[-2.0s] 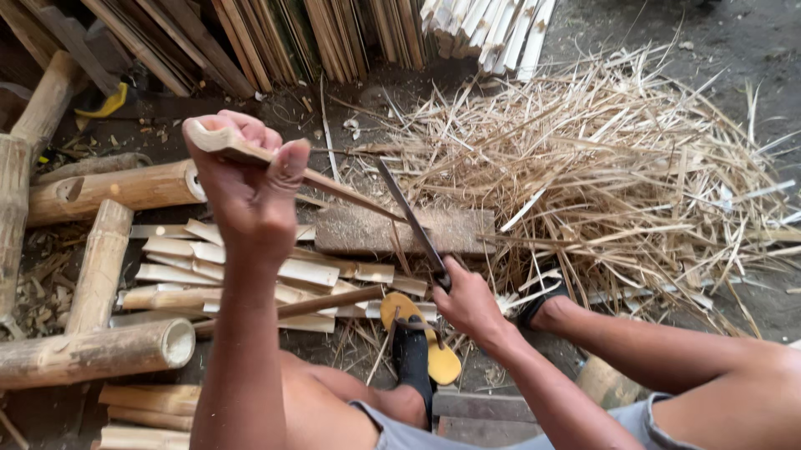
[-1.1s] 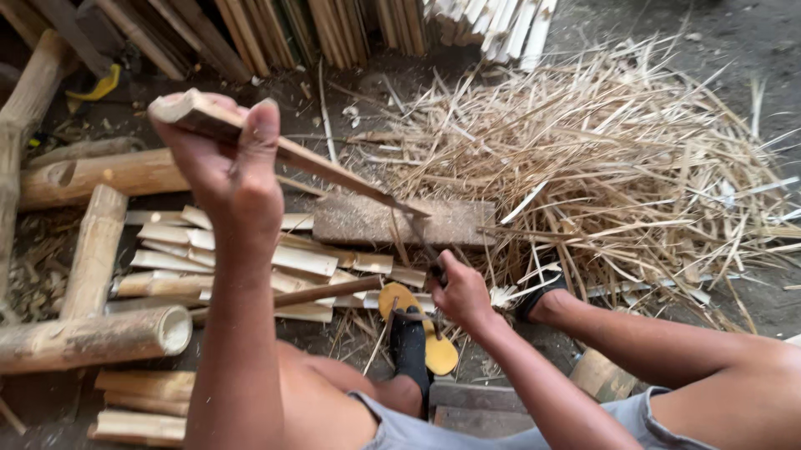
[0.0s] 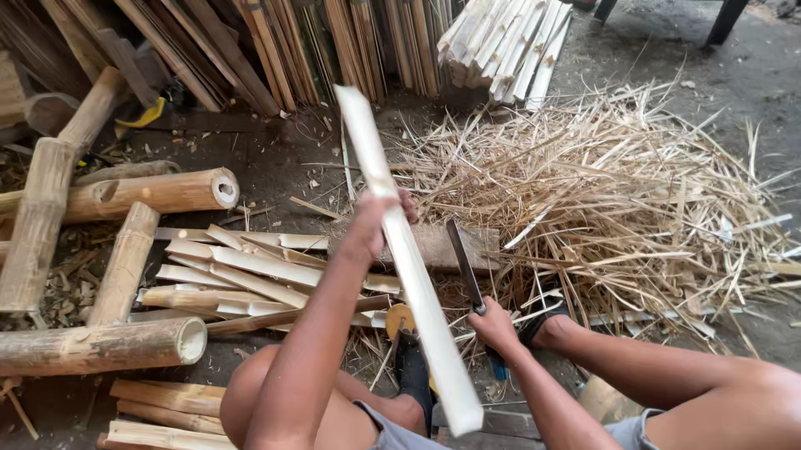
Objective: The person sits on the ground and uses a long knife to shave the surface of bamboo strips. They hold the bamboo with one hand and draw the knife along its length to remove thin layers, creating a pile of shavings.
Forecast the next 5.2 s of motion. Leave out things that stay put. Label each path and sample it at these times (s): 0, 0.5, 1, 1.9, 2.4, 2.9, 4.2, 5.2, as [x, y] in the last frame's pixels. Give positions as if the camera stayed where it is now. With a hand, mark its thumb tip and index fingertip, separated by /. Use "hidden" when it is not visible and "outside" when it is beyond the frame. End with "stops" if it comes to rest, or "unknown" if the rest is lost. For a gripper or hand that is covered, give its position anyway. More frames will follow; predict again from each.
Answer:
long knife: [466, 266] [451, 269] [397, 240] [442, 246] [429, 246] [369, 234] [437, 249] [386, 228]
split bamboo strip: [403, 250] [331, 191] [325, 218] [319, 211] [328, 211] [331, 218] [344, 206] [338, 213]
left hand: [392, 192]/[400, 188] [353, 175]/[356, 172] [259, 178]/[270, 194] [233, 165]/[256, 192] [261, 173]/[272, 196] [277, 184]/[281, 200] [276, 174]/[311, 185] [289, 177]/[304, 208]
right hand: [472, 315]/[477, 312] [467, 318]/[474, 302] [420, 306]/[430, 290] [450, 289]/[459, 278] [447, 303]/[449, 291] [408, 301]/[415, 287] [451, 304]/[459, 294] [421, 316]/[430, 299]

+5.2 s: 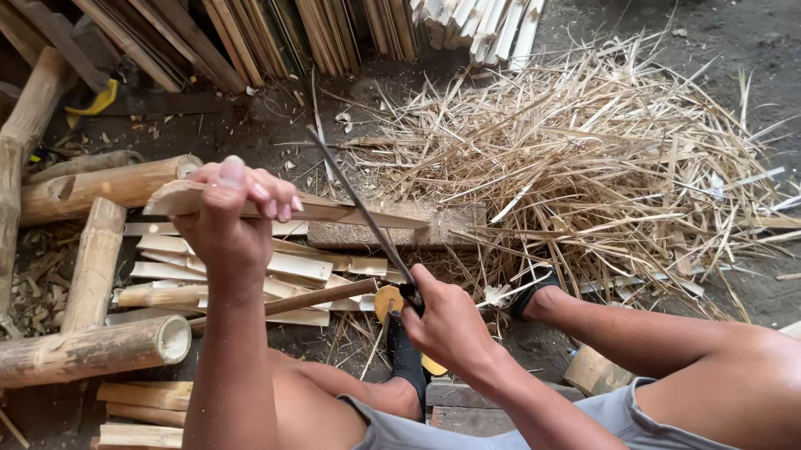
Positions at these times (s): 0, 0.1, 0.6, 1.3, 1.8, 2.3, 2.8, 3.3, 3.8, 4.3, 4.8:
long knife: [363, 215] [336, 215] [398, 229] [316, 190] [436, 237] [370, 209] [393, 211] [432, 229] [398, 202] [435, 223] [493, 211]
split bamboo strip: [300, 209] [293, 206] [285, 186] [268, 187] [257, 174] [284, 173] [277, 171] [259, 164] [288, 169] [258, 160] [246, 159]
left hand: [236, 172]/[260, 206] [228, 169]/[250, 199] [208, 141]/[236, 178] [199, 132]/[221, 138] [215, 129]/[203, 118] [277, 152]/[239, 147] [267, 144]/[229, 143] [237, 127]/[202, 136] [275, 134]/[214, 125] [206, 105]/[155, 102] [366, 180]/[363, 180]
right hand: [406, 306]/[415, 288] [402, 311]/[409, 290] [426, 286]/[429, 277] [382, 286]/[387, 269] [453, 281]/[459, 271] [406, 289]/[411, 281] [431, 279]/[426, 257] [449, 270]/[454, 247] [424, 274]/[422, 253] [453, 269]/[458, 257] [483, 256]/[491, 254]

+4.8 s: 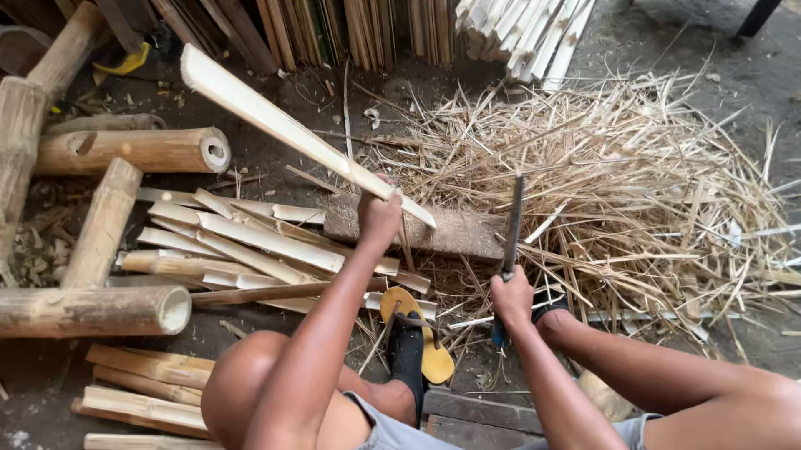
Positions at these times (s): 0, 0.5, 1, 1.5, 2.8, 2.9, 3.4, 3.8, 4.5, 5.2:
long knife: [513, 229] [346, 209] [269, 334] [302, 247] [439, 181] [442, 237] [454, 250] [405, 242] [368, 220] [418, 230]
split bamboo strip: [307, 141] [198, 205] [164, 402] [153, 380] stops
split bamboo strip: [269, 243] [269, 243] [269, 243] [269, 243] [397, 172] [378, 175] [356, 201] [378, 215] [375, 210] [365, 197]
left hand: [399, 180]/[395, 180] [234, 200]/[237, 194] [243, 389]/[224, 400] [347, 287]/[345, 278] [315, 78]/[323, 95] [296, 85]/[309, 107] [284, 151]/[298, 164] [306, 187]/[320, 184] [282, 172]/[297, 181] [262, 153]/[284, 160]
right hand: [497, 272]/[505, 271] [373, 268]/[377, 261] [314, 358]/[323, 346] [338, 292]/[345, 281] [454, 275]/[468, 270] [453, 287]/[455, 273] [462, 303]/[471, 290] [431, 312]/[441, 297] [434, 313]/[443, 300] [440, 294]/[448, 281]

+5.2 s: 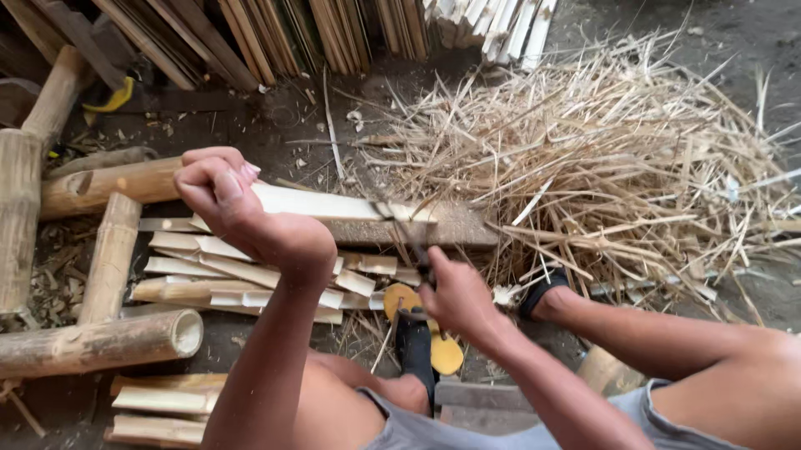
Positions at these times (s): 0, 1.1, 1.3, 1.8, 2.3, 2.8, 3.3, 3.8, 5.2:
long knife: [400, 228] [344, 201] [386, 205] [342, 202] [400, 238] [429, 223] [446, 237] [433, 224] [394, 235]
split bamboo strip: [319, 206] [342, 223] [334, 221] [332, 220] [334, 227] [311, 215] [300, 201] [309, 195] [310, 201]
left hand: [215, 178]/[240, 181] [274, 208]/[288, 216] [262, 210]/[277, 218] [261, 202]/[277, 211] [242, 219]/[260, 219] [218, 203]/[228, 205] [192, 179]/[213, 187] [170, 172]/[247, 176] [163, 179]/[234, 178]
right hand: [429, 286]/[436, 273] [410, 292]/[422, 275] [422, 295]/[432, 283] [412, 289]/[423, 277] [412, 274]/[421, 260] [447, 274]/[449, 251] [451, 276]/[458, 265] [453, 282]/[461, 269] [416, 286]/[425, 275]

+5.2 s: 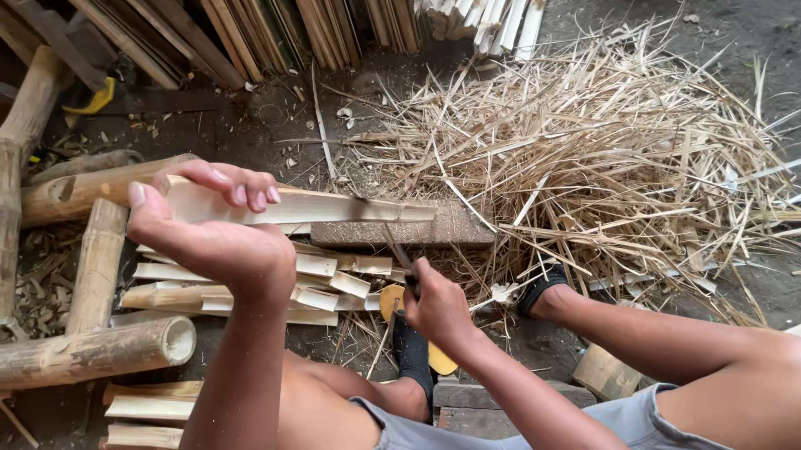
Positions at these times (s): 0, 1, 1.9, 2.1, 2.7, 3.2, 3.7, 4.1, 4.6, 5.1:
long knife: [388, 238] [371, 222] [442, 243] [378, 222] [454, 233] [452, 233] [456, 231] [375, 210] [392, 231] [441, 232]
split bamboo strip: [298, 207] [314, 215] [296, 211] [295, 203] [284, 205] [281, 202] [301, 188] [321, 187] [314, 196] [290, 183]
left hand: [133, 194]/[212, 189] [230, 164]/[252, 209] [183, 152]/[209, 203] [181, 153]/[208, 199] [135, 152]/[164, 190] [103, 136]/[162, 184] [150, 128]/[211, 143] [275, 177]/[269, 171] [224, 182]/[239, 190] [184, 165]/[209, 174]
right hand: [412, 290]/[422, 278] [418, 309]/[432, 294] [453, 286]/[459, 271] [432, 299]/[441, 287] [470, 278]/[474, 266] [464, 276]/[473, 260] [471, 285]/[480, 272] [429, 301]/[438, 285] [429, 293]/[435, 280] [459, 281]/[465, 265]

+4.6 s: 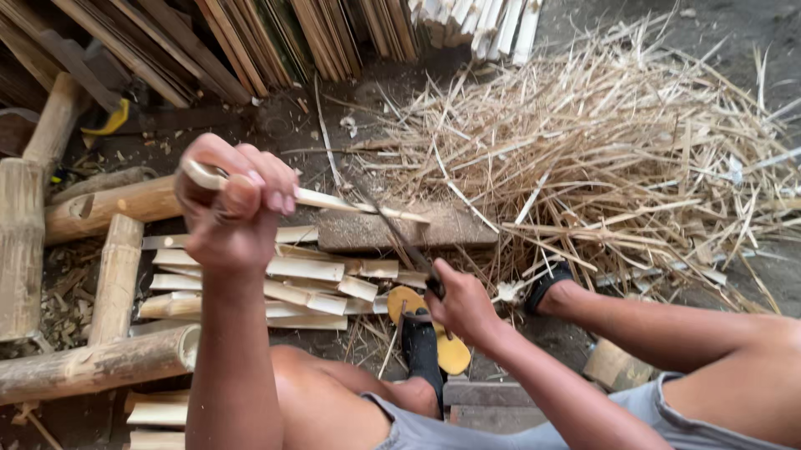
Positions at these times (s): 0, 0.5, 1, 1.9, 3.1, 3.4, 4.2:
long knife: [394, 234] [444, 233] [394, 213] [413, 211] [441, 239] [461, 242] [476, 234]
split bamboo strip: [313, 199] [291, 189] [345, 208] [305, 190] [285, 191] [331, 143] [276, 199]
left hand: [230, 188]/[244, 196] [193, 175]/[217, 183] [307, 182]/[303, 188] [224, 144]/[232, 175] [200, 133]/[219, 153] [199, 160]/[265, 136] [361, 184]/[361, 180]
right hand: [433, 293]/[439, 280] [463, 281]/[470, 265] [426, 293]/[434, 278] [439, 276]/[440, 261] [468, 282]/[472, 266] [485, 285]/[490, 270] [484, 287]/[496, 275]

